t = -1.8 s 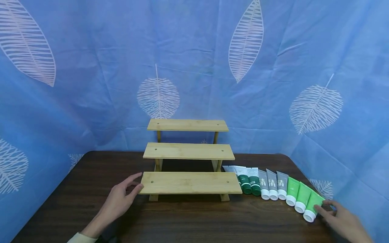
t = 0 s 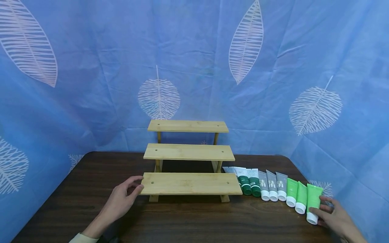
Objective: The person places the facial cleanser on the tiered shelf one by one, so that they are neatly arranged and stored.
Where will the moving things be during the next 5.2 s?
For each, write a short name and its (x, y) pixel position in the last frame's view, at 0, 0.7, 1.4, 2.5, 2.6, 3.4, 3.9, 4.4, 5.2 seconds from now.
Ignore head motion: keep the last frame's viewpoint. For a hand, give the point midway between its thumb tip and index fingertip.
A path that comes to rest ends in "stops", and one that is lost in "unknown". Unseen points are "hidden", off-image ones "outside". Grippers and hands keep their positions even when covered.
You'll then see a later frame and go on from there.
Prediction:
light green cleanser tube: (313, 204) (305, 179) (277, 162) (231, 140) (228, 137) (193, 116) (175, 111) (167, 111) (164, 112)
right hand: (320, 204) (312, 180) (284, 164) (237, 142) (234, 140) (199, 119) (181, 113) (172, 114) (169, 115)

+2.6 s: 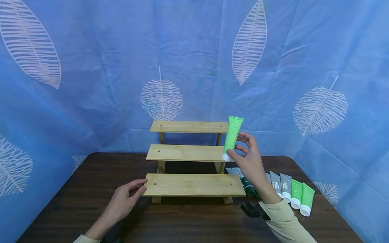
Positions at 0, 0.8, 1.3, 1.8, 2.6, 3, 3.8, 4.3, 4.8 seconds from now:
light green cleanser tube: (232, 138) (196, 117) (178, 112) (169, 112) stops
right hand: (237, 141) (202, 120) (183, 114) (175, 114) (172, 116) (172, 116) (174, 118) (197, 118) (235, 127)

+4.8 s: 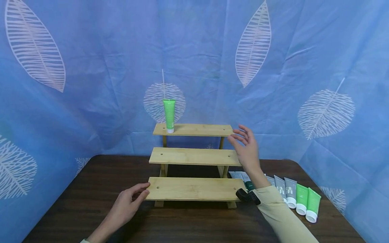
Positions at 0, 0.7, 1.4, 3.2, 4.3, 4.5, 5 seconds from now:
light green cleanser tube: (313, 205) (313, 205) (313, 205) (316, 209) (298, 171) (292, 165) (273, 150)
right hand: (238, 130) (298, 160) (330, 189) (317, 210) (302, 173) (295, 168) (277, 153)

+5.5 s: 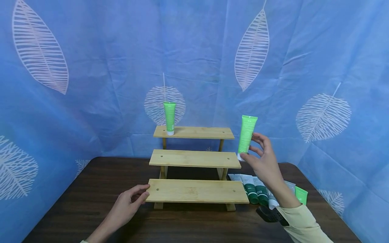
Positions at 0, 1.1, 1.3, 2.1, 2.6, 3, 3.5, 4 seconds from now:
light green cleanser tube: (246, 138) (210, 120) (207, 119) (197, 118) stops
right hand: (252, 143) (216, 125) (212, 125) (202, 123) (200, 124) (200, 124) (204, 125) (221, 130)

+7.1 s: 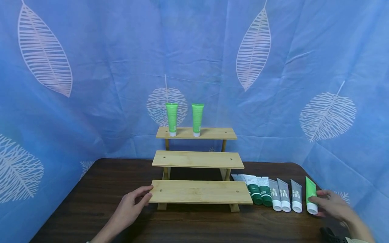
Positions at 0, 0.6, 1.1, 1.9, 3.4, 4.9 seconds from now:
light green cleanser tube: hidden (295, 170) (269, 161) (254, 124) (221, 116) (220, 120)

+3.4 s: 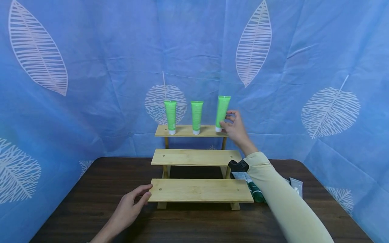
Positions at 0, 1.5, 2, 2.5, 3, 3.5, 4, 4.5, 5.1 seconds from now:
right hand: (228, 116) (226, 121) (226, 121) (225, 123) (226, 124) (236, 126) (257, 133) (281, 148) (304, 171)

